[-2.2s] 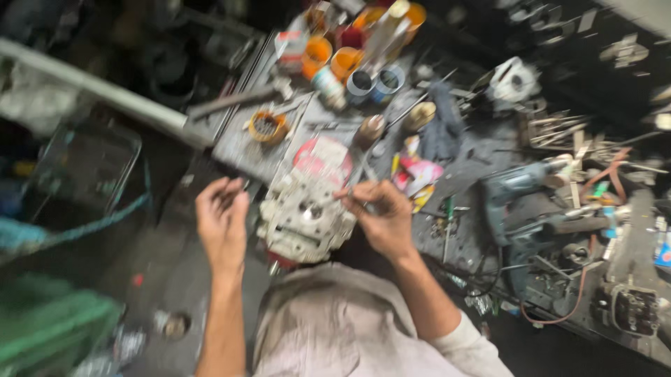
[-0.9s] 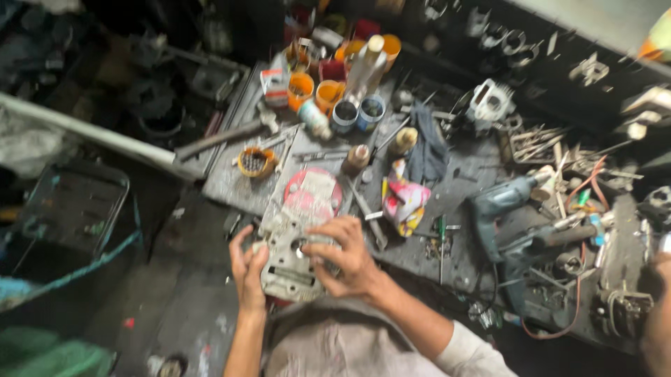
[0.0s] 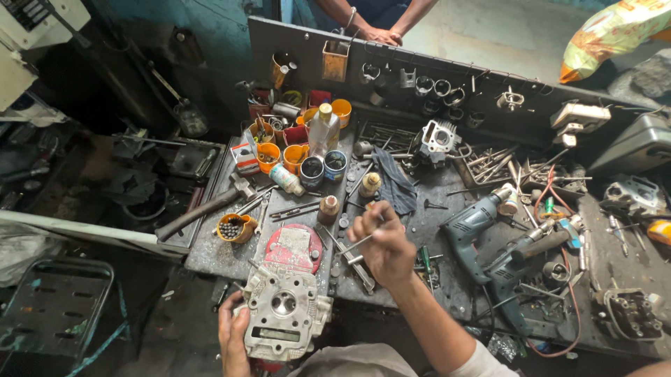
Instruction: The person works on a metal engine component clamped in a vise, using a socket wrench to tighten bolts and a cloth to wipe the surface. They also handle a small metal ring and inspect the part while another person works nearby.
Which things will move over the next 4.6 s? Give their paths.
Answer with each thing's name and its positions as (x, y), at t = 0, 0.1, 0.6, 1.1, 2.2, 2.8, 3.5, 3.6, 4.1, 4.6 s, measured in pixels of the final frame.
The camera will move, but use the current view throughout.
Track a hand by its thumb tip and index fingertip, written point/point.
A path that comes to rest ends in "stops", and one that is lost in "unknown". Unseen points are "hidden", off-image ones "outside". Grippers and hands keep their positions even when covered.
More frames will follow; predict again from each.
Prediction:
small metal engine valve: (374, 221) (375, 216) (339, 243) (338, 243) (342, 228) (320, 275) (289, 303) (286, 304) (285, 310) (285, 313)
left hand: (245, 309)/(242, 291) (245, 306)/(232, 289) (279, 296)/(256, 252) (159, 312)/(151, 312) (245, 307)/(234, 286) (257, 312)/(252, 287) (260, 312)/(256, 287) (260, 312)/(256, 287) (261, 313)/(258, 289) (265, 312)/(246, 287)
right hand: (380, 235)/(378, 218) (386, 222)/(378, 214) (352, 257)/(349, 254) (356, 250)/(353, 243) (347, 231)/(354, 223) (329, 272)/(343, 261) (288, 299)/(306, 297) (286, 300)/(304, 298) (289, 325)/(291, 316) (299, 327)/(293, 313)

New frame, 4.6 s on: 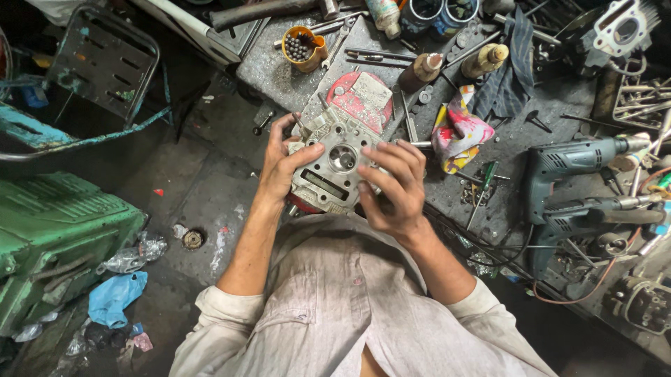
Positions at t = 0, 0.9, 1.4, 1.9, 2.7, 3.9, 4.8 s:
small metal engine valve: (345, 160) (345, 156) (345, 153) (344, 150) (342, 147) (347, 152) (347, 152)
left hand: (317, 150)/(301, 116) (313, 148)/(300, 118) (307, 140)/(295, 111) (308, 137)/(305, 116) (302, 136)/(283, 106) (309, 135)/(296, 104) (304, 135)/(289, 109)
right hand: (353, 180)/(354, 164) (348, 183)/(339, 160) (350, 165)/(355, 153) (336, 168)/(334, 158) (343, 174)/(339, 150) (356, 176)/(353, 157) (356, 172)/(350, 153)

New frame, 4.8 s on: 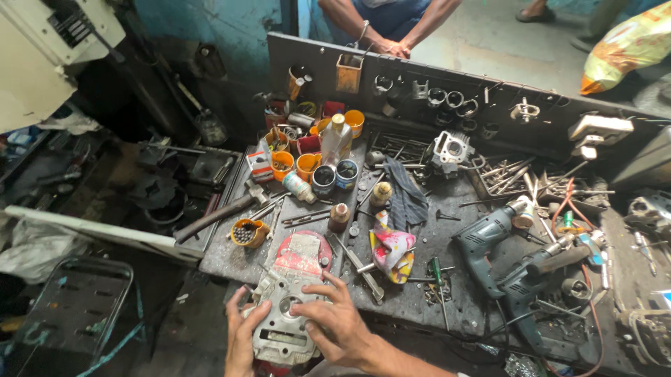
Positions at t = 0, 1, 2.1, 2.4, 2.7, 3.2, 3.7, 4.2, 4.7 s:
pink, yellow and white cloth: (392, 250) (392, 250) (392, 250) (392, 250) (392, 250) (394, 244) (408, 245) (465, 274) (470, 266)
small metal engine valve: (292, 309) hidden (339, 250) (326, 244) (327, 242) hidden hidden hidden hidden
right hand: (308, 323)/(295, 308) (279, 316)/(270, 291) (337, 259)/(337, 254) (325, 250)/(328, 243) (327, 248)/(332, 231) (376, 254)/(385, 232) (413, 240)/(416, 235) (499, 262)/(505, 266) (499, 258)/(515, 252)

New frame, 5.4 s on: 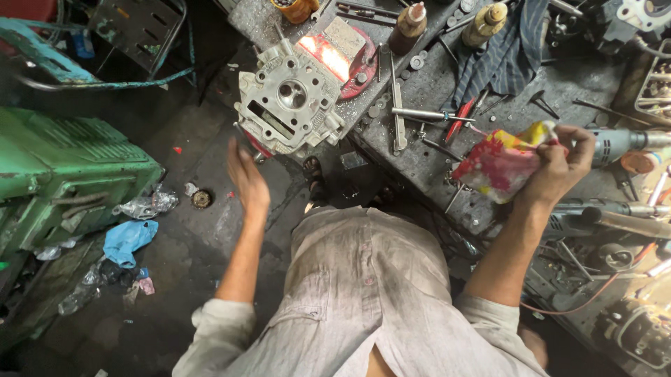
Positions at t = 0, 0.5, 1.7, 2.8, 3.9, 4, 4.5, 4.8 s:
pink, yellow and white cloth: (505, 160) (544, 138) (272, 88) (285, 94) (354, 171) (368, 166) (479, 168) (622, 244)
left hand: (243, 148)/(230, 134) (320, 244)/(310, 243) (351, 221)/(366, 217) (318, 217)/(331, 216) (333, 192)/(336, 171) (335, 185)/(341, 172) (450, 127)/(444, 119) (430, 66)/(431, 42)
right hand: (550, 148)/(563, 132) (578, 143)/(554, 108) (304, 129)/(281, 84) (302, 142)/(297, 103) (369, 160)/(348, 142) (381, 171)/(369, 150) (507, 195)/(519, 176) (635, 247)/(642, 222)

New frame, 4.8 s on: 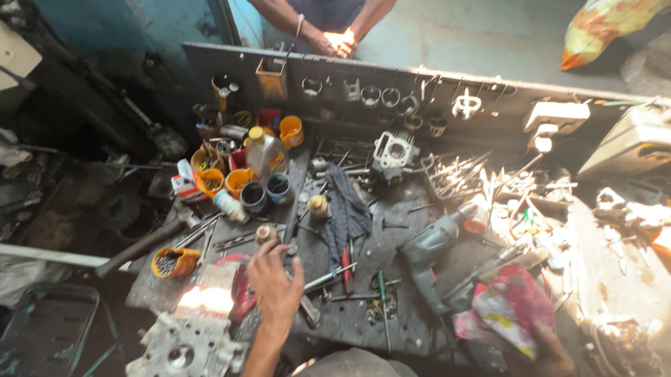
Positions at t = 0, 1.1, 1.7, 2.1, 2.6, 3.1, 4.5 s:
pink, yellow and white cloth: (511, 308) (344, 260) (367, 251) (368, 251) (372, 247) (371, 254) (397, 255)
small metal engine valve: hidden hidden hidden hidden (361, 259) (368, 278) (378, 273)
left hand: (293, 261)/(282, 249) (369, 276)/(370, 268) (373, 276)/(381, 262) (358, 276)/(361, 271) (363, 266)/(353, 265) (349, 285)/(361, 281) (373, 295)/(374, 295)
right hand: (519, 305)/(509, 279) (378, 258)/(351, 259) (383, 262)/(368, 260) (373, 250)/(362, 259) (374, 249)/(354, 260) (378, 254)/(361, 266) (391, 265)/(386, 256)

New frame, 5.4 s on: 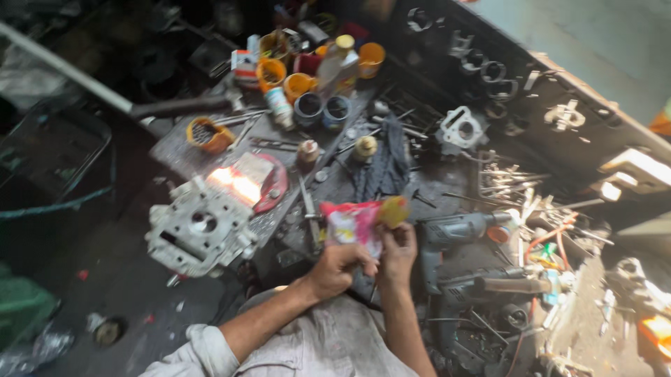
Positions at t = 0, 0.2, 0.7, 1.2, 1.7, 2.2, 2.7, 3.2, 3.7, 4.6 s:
pink, yellow and white cloth: (359, 225) (384, 214) (359, 229) stops
small metal engine valve: (373, 285) hidden hidden hidden (242, 294) (268, 270) (265, 267) (285, 282) (288, 280) (304, 268)
left hand: (352, 268)/(370, 266) (326, 271)/(347, 269) (296, 287)/(306, 290) (263, 312)/(280, 313) (247, 290)/(254, 283) (251, 283)/(249, 281) (259, 277)/(251, 274) (272, 288)/(265, 289) (268, 287)/(262, 293) (290, 279)/(285, 271)
right hand: (383, 227)/(389, 224) (408, 219)/(421, 208) (368, 180)/(384, 159) (356, 167)/(363, 143) (382, 205)/(327, 181) (347, 270)/(291, 236) (303, 306)/(296, 245) (312, 319)/(310, 238) (322, 292)/(319, 265) (313, 295)/(322, 258)

